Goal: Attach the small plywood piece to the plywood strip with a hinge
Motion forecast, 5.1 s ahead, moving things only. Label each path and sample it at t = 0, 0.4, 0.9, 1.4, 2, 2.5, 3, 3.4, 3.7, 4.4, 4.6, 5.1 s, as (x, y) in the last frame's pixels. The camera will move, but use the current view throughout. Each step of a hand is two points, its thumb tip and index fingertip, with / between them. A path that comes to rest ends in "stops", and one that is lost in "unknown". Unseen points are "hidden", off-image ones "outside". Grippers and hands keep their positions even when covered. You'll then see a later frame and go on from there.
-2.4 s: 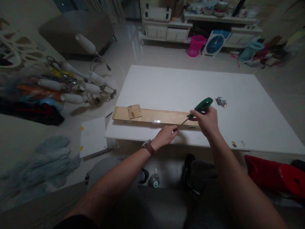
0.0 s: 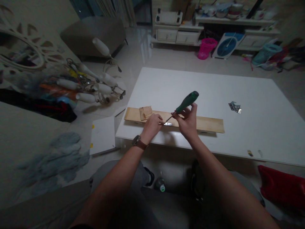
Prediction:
green-handled screwdriver: (184, 106) (182, 107) (178, 108) (172, 106) (169, 108) (171, 108) (170, 111) (169, 108) (170, 110) (174, 109) (171, 108) (171, 109)
left hand: (162, 124)/(165, 125) (162, 124)/(165, 125) (157, 122)/(164, 114) (171, 113)/(170, 104) (173, 111)/(168, 105) (172, 113)/(169, 106) (174, 115)/(169, 106) (170, 114)/(166, 103) (173, 115)/(168, 108) (172, 115)/(171, 108) stops
right hand: (174, 114)/(184, 103) (173, 114)/(183, 104) (170, 116)/(178, 104) (167, 117)/(172, 103) (166, 118)/(168, 107) (166, 120)/(166, 111) (167, 120)/(166, 113) (167, 119)/(165, 112) stops

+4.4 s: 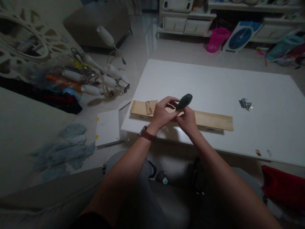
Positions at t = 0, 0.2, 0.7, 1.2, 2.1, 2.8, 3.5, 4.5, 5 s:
green-handled screwdriver: (183, 104) (179, 102) (179, 104) (179, 103) (178, 104) (179, 103) (239, 99) (240, 126) (235, 126)
left hand: (181, 110)/(180, 102) (178, 109)/(179, 99) (179, 110)/(179, 100) (181, 109)/(178, 99) (178, 111)/(178, 98) (179, 111)/(180, 94) (159, 113)/(161, 104) (171, 110)/(173, 108) (173, 111)/(176, 109)
right hand: (175, 114)/(173, 108) (174, 114)/(171, 108) (173, 115)/(171, 108) (173, 115)/(170, 107) (175, 115)/(171, 109) (173, 114)/(171, 108) (219, 103)/(227, 97) (231, 126)/(239, 125) (227, 127)/(233, 125)

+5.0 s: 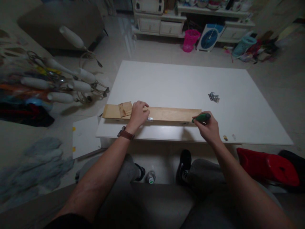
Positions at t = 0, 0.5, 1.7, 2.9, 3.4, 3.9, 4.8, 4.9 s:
green-handled screwdriver: (199, 118) (197, 117) (201, 115) (196, 102) (192, 102) (191, 102) (185, 103) (183, 103)
small plywood piece: (126, 109) (126, 109) (126, 109) (123, 114) (149, 140) (150, 136) (148, 129) (148, 129)
left hand: (147, 111)/(149, 108) (168, 128)/(169, 126) (172, 123)/(170, 122) (124, 116)/(129, 109) (146, 137)/(148, 129) (147, 134)/(146, 123) (145, 127)/(140, 122) (145, 126)/(140, 122)
right hand: (193, 120)/(198, 117) (190, 118)/(197, 115) (194, 113)/(202, 111) (194, 96)/(201, 100) (190, 96)/(196, 100) (189, 97)/(195, 99) (181, 99)/(188, 100) (178, 100)/(185, 101)

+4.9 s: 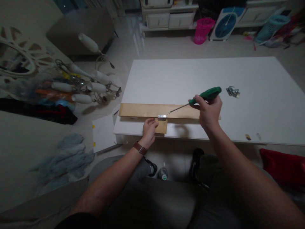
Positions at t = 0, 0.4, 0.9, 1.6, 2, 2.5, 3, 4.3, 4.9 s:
green-handled screwdriver: (201, 99) (188, 103) (185, 103) (185, 103) (181, 104) (176, 103) (171, 102) (172, 104) (172, 105)
left hand: (158, 123)/(153, 120) (159, 121)/(156, 119) (159, 121)/(157, 119) (159, 121)/(158, 120) (160, 120)/(158, 119) (162, 119)/(158, 119) (161, 119)/(159, 119) stops
right hand: (195, 95)/(203, 96) (180, 104)/(187, 99) (177, 106)/(181, 98) (175, 106)/(180, 98) (173, 108)/(177, 102) (167, 108)/(170, 100) (166, 110)/(167, 98) (165, 113)/(165, 104) (164, 113)/(164, 106)

